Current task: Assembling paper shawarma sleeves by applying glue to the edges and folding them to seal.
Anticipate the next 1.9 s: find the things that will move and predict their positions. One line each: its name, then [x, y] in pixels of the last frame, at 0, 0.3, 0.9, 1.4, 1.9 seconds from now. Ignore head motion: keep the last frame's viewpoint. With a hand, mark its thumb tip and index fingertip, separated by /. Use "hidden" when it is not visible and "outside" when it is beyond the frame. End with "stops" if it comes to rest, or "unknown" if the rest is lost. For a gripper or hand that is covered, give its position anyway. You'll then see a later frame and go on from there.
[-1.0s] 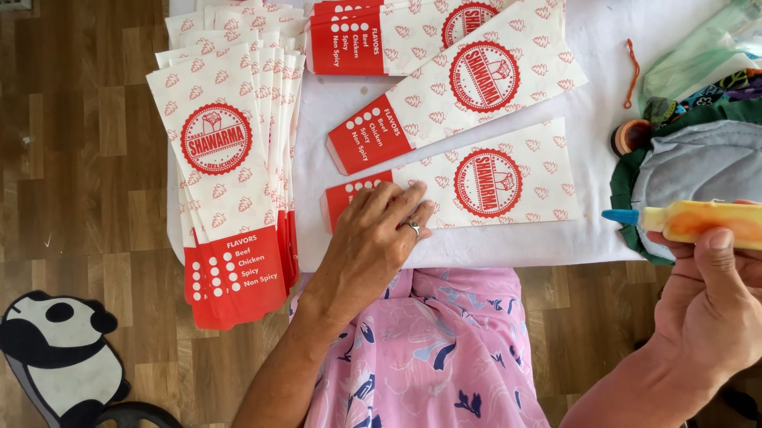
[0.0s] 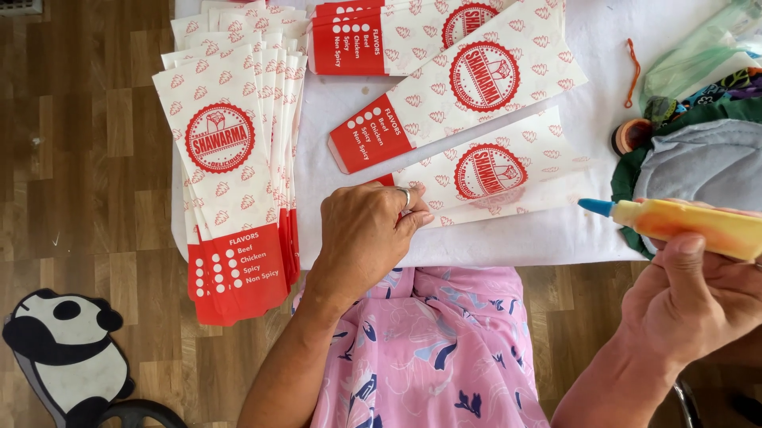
yellow glue bottle with blue tip: [688, 225] [627, 221] [661, 211] [577, 211] [395, 231]
left hand: [425, 215]/[416, 213] [420, 199]/[412, 203] [420, 184]/[407, 195] [418, 178]/[404, 191] [416, 172]/[406, 181]
right hand: [688, 232]/[729, 219] [625, 228]/[674, 221] [660, 210]/[704, 215] [575, 218]/[612, 209] [388, 248]/[406, 219]

